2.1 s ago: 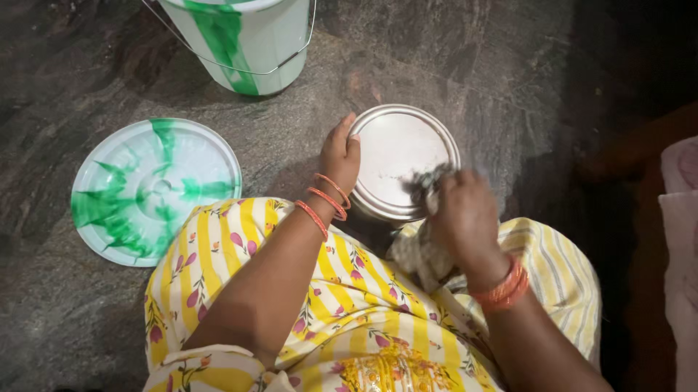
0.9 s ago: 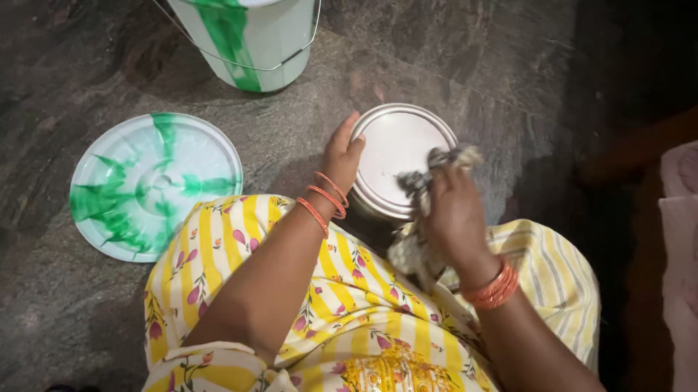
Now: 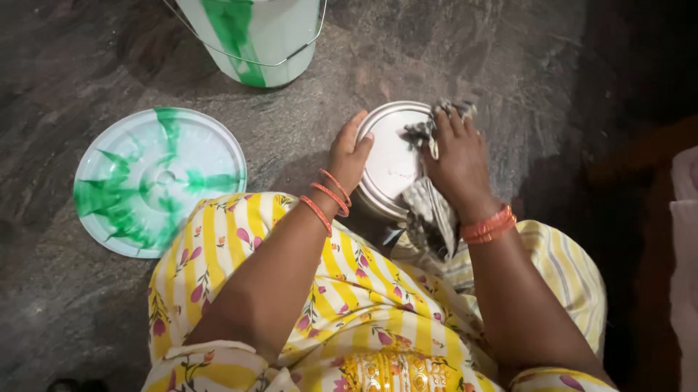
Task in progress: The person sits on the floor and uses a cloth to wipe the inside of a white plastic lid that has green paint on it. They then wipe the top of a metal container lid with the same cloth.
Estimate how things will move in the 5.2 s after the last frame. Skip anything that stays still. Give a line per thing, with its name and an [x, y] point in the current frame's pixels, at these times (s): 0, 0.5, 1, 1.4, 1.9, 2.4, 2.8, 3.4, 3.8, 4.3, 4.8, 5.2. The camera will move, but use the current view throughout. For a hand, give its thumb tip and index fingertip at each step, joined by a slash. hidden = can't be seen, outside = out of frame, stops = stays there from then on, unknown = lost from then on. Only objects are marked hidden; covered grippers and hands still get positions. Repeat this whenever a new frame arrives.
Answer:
black and white checkered cloth: [430, 191] [396, 203] [427, 192] [401, 205] [405, 181] [424, 210] [434, 198] [398, 195] [411, 214] [442, 232] [464, 203] [456, 225]
left hand: [370, 136]/[364, 114] [355, 125]/[362, 115] [367, 133]/[363, 114] [360, 131]/[360, 114] [372, 138]/[365, 116] [368, 131]/[361, 117] [353, 124]/[363, 116] [328, 117]/[368, 118] [364, 123]/[372, 114] [376, 146]/[370, 116] [375, 146]/[367, 115] [371, 141]/[367, 116]
right hand: [424, 147]/[441, 109] [369, 203]/[372, 159] [418, 154]/[436, 117] [387, 217]/[396, 174] [392, 141]/[397, 100] [434, 175]/[459, 143] [431, 147]/[441, 116] [361, 168]/[358, 132] [385, 234]/[369, 208] [456, 215]/[460, 199] [470, 137]/[475, 123] [469, 196]/[476, 179]

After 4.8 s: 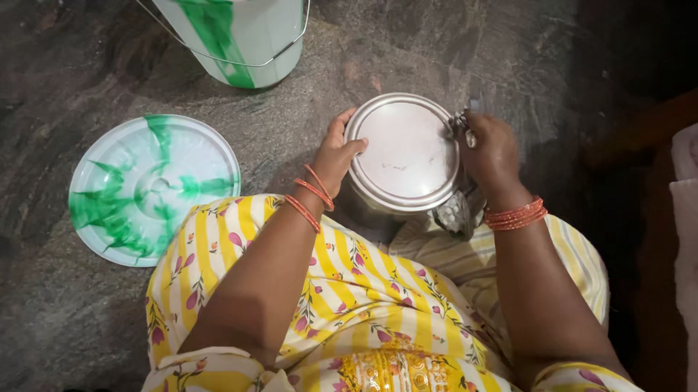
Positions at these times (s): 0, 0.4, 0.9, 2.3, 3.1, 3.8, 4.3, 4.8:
black and white checkered cloth: [458, 196] [449, 219] [433, 217] [441, 216] [460, 199] [447, 217] [459, 202] [467, 202]
left hand: [364, 143]/[355, 113] [361, 138]/[355, 114] [362, 139]/[355, 114] [364, 134]/[358, 111] [365, 137]/[360, 113] [364, 136]/[356, 112] [365, 132]/[358, 112] [348, 124]/[345, 127]
right hand: [460, 129]/[464, 114] [462, 189]/[467, 171] [428, 206]/[425, 186] [416, 192]/[429, 192] [449, 148]/[457, 132] [418, 216]/[422, 196] [454, 175]/[468, 157] [470, 162]/[479, 143]

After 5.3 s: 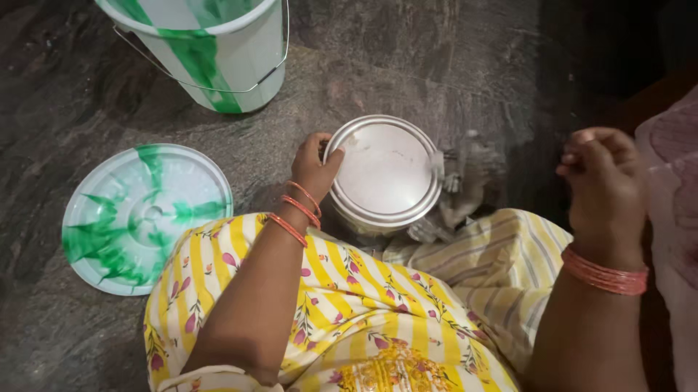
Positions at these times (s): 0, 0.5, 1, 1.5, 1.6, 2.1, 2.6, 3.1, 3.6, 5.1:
black and white checkered cloth: [461, 191] [461, 191] [445, 203] [414, 170] [397, 170] [393, 176] [386, 172] [366, 166] [388, 162] [386, 161]
left hand: [340, 150]/[331, 140] [338, 149]/[330, 142] [336, 149]/[327, 144] [316, 141]/[335, 137] [312, 140]/[334, 137] [319, 142]/[336, 138] [323, 113]/[359, 123] [324, 115]/[359, 124] [324, 115]/[360, 125] [313, 116]/[359, 125]
right hand: [585, 137]/[578, 142] [483, 164]/[483, 163] [464, 183]/[469, 185] [390, 177]/[378, 161] [359, 188]/[340, 177] [364, 140]/[372, 135] [354, 137]/[361, 136] [344, 154]/[350, 147] [350, 150]/[357, 146] [342, 199]/[339, 159]

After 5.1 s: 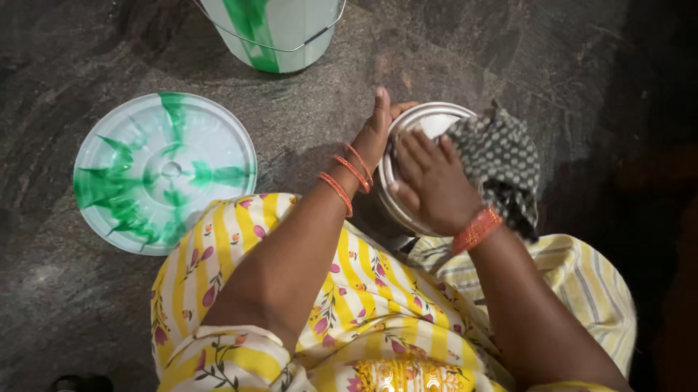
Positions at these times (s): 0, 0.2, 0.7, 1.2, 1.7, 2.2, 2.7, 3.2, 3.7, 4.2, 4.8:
black and white checkered cloth: [499, 161] [514, 151] [502, 209] [503, 164] [515, 212] [506, 187] [507, 213] [494, 201] [470, 223] [492, 200] [467, 232]
left hand: [378, 91]/[421, 108] [405, 109]/[414, 107] [400, 108]/[415, 109] [401, 112]/[411, 106] [406, 119]/[412, 107] [400, 106]/[414, 109] [400, 109]/[411, 110] [386, 99]/[412, 109] [394, 107]/[412, 113] [379, 99]/[411, 110] [408, 137]/[388, 108]
right hand: [395, 185]/[399, 142] [415, 147]/[431, 105] [419, 237]/[435, 191] [400, 160]/[412, 120] [447, 205]/[470, 168] [400, 171]/[408, 136] [449, 191]/[475, 154] [389, 180]/[399, 140] [446, 175]/[470, 141] [389, 175]/[399, 133] [499, 165]/[489, 153]

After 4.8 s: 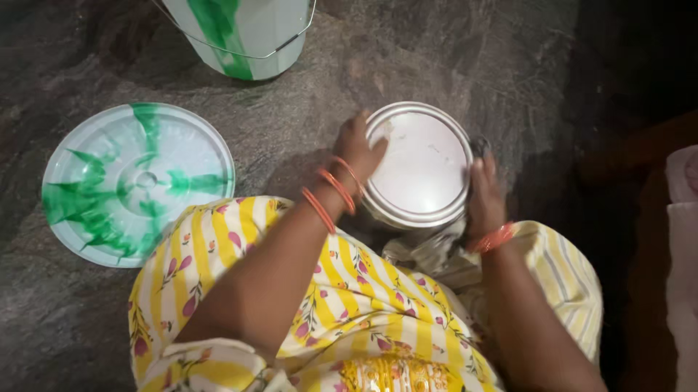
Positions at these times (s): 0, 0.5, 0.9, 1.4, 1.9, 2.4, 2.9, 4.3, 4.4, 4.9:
round steel container with lid: [414, 166] [418, 166] [413, 158] [411, 162] [407, 163] [400, 167] [379, 153] [377, 147] [372, 146] [380, 152]
black and white checkered cloth: [453, 229] [446, 238] [441, 228] [446, 228] [444, 228] [451, 222] [444, 210] [458, 206] [451, 205] [463, 204]
left hand: [389, 136]/[368, 108] [412, 141]/[408, 93] [428, 163]/[399, 112] [417, 156]/[415, 104] [420, 180]/[400, 121] [411, 181]/[385, 132] [380, 145]/[388, 92] [428, 108]/[401, 79] [439, 114]/[421, 81] [419, 125]/[396, 80]
right hand: [481, 160]/[471, 149] [491, 144]/[458, 136] [485, 142]/[452, 133] [482, 138]/[446, 130] [477, 138]/[440, 131] [470, 135]/[435, 126] [417, 140]/[402, 140] [432, 127]/[407, 130] [413, 137]/[397, 138] [450, 112]/[419, 109]

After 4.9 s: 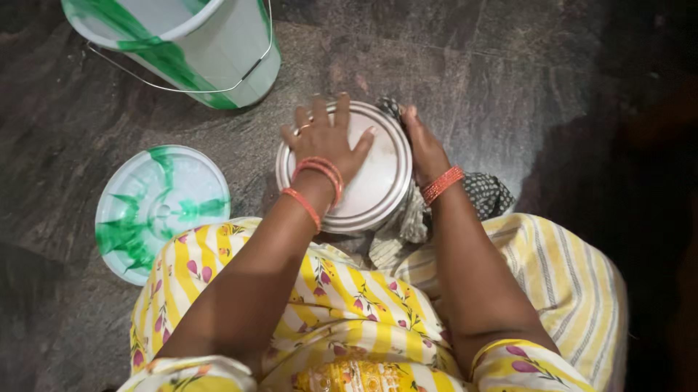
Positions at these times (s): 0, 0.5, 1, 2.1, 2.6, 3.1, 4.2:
round steel container with lid: [345, 167] [336, 164] [332, 161] [336, 145] [356, 132] [362, 125] [371, 146]
black and white checkered cloth: [448, 204] [452, 199] [450, 199] [446, 199] [440, 198] [429, 195] [461, 196]
left hand: [370, 135]/[341, 95] [375, 147]/[382, 96] [354, 137]/[336, 93] [378, 113]/[370, 61] [385, 108]/[372, 59] [386, 94]/[356, 53] [398, 128]/[375, 76]
right hand: [413, 112]/[387, 113] [397, 128]/[377, 130] [392, 131]/[373, 140] [413, 118]/[391, 125] [429, 107]/[401, 105] [449, 91]/[421, 82] [420, 132]/[406, 134]

